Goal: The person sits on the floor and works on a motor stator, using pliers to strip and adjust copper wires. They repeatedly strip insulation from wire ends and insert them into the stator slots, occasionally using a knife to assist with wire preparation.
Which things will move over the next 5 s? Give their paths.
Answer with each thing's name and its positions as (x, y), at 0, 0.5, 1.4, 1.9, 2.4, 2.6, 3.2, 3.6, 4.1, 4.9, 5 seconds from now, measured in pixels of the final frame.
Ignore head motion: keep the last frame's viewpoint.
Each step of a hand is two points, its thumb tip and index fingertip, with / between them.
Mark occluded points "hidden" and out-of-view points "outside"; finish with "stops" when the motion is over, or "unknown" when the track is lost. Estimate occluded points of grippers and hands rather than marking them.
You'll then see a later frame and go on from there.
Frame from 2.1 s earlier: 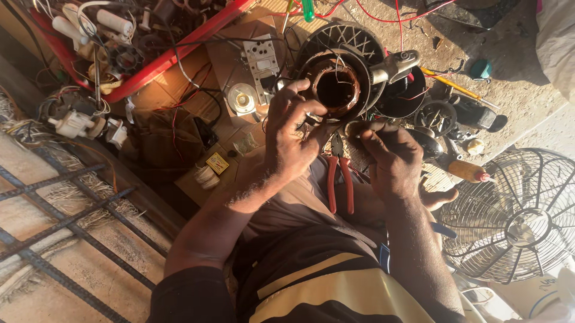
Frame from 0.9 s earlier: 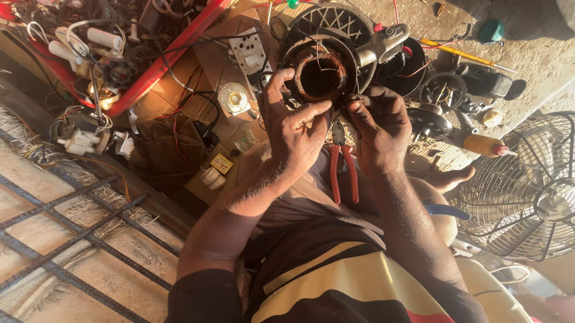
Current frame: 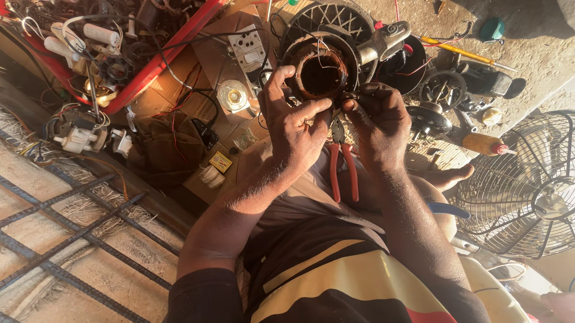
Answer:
left hand: (324, 116)/(328, 105) (328, 112)/(325, 103) (311, 114)/(313, 101) (311, 119)/(314, 104) (318, 117)/(317, 103) (317, 117)/(315, 99) (316, 109)/(310, 85) (323, 108)/(316, 92) (306, 115)/(320, 100) (306, 110)/(314, 105) (304, 111)/(312, 104)
right hand: (348, 105)/(363, 91) (349, 107)/(360, 92) (337, 114)/(350, 96) (339, 117)/(344, 102) (344, 112)/(348, 94) (343, 109)/(346, 92) (337, 105)/(339, 86) (363, 109)/(375, 94) (347, 98)/(364, 82) (345, 102)/(361, 92) (344, 102)/(361, 91)

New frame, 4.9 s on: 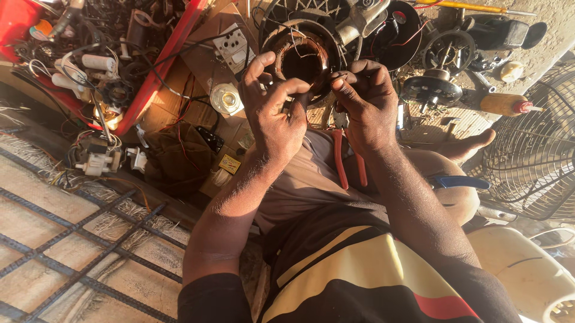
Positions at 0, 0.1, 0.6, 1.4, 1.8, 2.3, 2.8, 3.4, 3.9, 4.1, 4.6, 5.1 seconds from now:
fan motor stator with copper windings: (302, 60) (301, 60) (302, 58) (307, 58) (306, 61) (311, 58) (313, 57) (315, 56) (316, 56) stops
left hand: (299, 98)/(305, 91) (298, 99)/(302, 91) (307, 93)/(300, 87) (310, 95)/(303, 85) (311, 95)/(304, 85) (313, 92)/(307, 81) (315, 93)/(310, 80) (313, 95)/(310, 79) stops
right hand: (338, 82)/(354, 68) (337, 82)/(354, 67) (331, 80)/(346, 69) (333, 84)/(347, 68) (331, 89)/(339, 71) (337, 90)/(342, 81) (339, 85)/(344, 80) (337, 88)/(342, 79) (339, 90)/(344, 80) (337, 94)/(342, 83) (337, 99)/(346, 92) (334, 101)/(343, 95)

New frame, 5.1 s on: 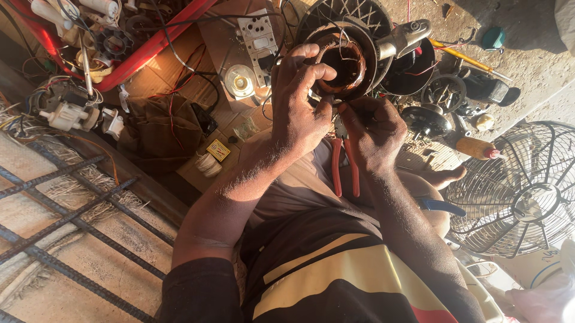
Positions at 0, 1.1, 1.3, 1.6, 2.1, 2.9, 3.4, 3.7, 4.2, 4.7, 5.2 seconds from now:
right hand: (343, 109)/(352, 105) (347, 106)/(353, 98) (348, 105)/(354, 99) (344, 105)/(352, 101) (352, 108)/(360, 103) (350, 110)/(356, 105) (342, 108)/(350, 110) (340, 106)/(347, 106) (343, 124)/(345, 113) (346, 126)/(347, 115) (347, 116)/(348, 115)

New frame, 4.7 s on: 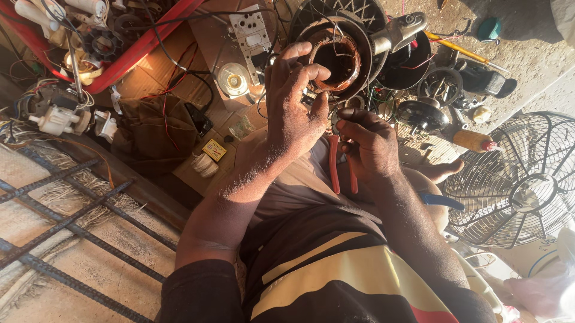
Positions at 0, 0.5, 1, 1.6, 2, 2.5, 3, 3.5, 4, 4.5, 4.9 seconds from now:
fan motor stator with copper windings: (334, 60) (334, 62) (334, 62) (333, 62) (330, 62) (330, 61) (333, 63) (332, 76) (339, 98) (341, 97) (345, 102)
left hand: (322, 95)/(323, 77) (323, 95)/(324, 78) (336, 108)/(340, 98) (338, 105)/(342, 96) (334, 105)/(339, 99) (324, 110)/(333, 86) (314, 115)/(330, 73) (273, 69)/(255, 49) (288, 70)/(292, 61) (290, 77)/(293, 68) (291, 81)/(294, 74)
right hand: (343, 125)/(344, 114) (343, 116)/(344, 115) (351, 106)/(347, 103) (351, 120)/(351, 115) (349, 119)/(348, 114) (343, 119)/(348, 105) (338, 109)/(344, 102) (345, 125)/(344, 114) (349, 153)/(348, 136) (347, 158)/(350, 147) (369, 163)/(367, 151)

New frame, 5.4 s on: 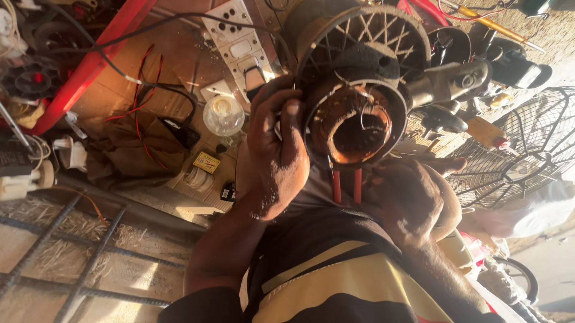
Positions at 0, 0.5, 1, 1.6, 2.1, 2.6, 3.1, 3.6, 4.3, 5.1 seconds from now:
fan motor stator with copper windings: (354, 126) (359, 130) (357, 128) (362, 137) (360, 129) (357, 128) (358, 122) (356, 106) (354, 112) (354, 102)
left hand: (293, 109)/(296, 98) (306, 142)/(283, 119) (329, 132)/(337, 122) (335, 136)/(340, 140) (328, 134)/(341, 132) (327, 130)/(339, 129) (334, 132)/(348, 130) (338, 123)/(356, 114) (344, 121)/(350, 119) (333, 116)/(352, 115)
right hand: (383, 181)/(383, 170) (380, 155)/(379, 145) (371, 138)/(373, 130) (372, 152)/(378, 145) (356, 133)/(359, 123) (352, 133)/(356, 129) (359, 131)/(362, 126) (358, 132)/(360, 129) (394, 135)/(395, 120) (404, 126)/(409, 106)

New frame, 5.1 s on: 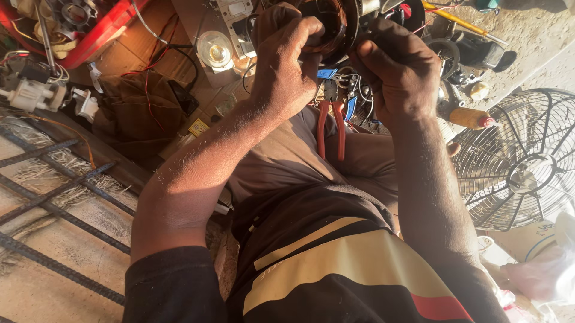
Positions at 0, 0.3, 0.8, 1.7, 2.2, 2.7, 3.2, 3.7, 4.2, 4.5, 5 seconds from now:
left hand: (309, 54)/(319, 30) (311, 61)/(321, 30) (310, 59)/(322, 28) (311, 58)/(324, 26) (313, 62)/(325, 28) (315, 56)/(324, 27) (311, 62)/(323, 26) (318, 57)/(327, 25) stops
right hand: (369, 46)/(372, 31) (361, 36)/(370, 18) (354, 34)/(365, 16) (345, 40)/(356, 21) (346, 40)/(358, 23) (340, 45)/(351, 27) (339, 55)/(342, 41) (337, 60)/(347, 49) (335, 60)/(340, 49) (338, 60)/(341, 46) (337, 61)/(340, 50)

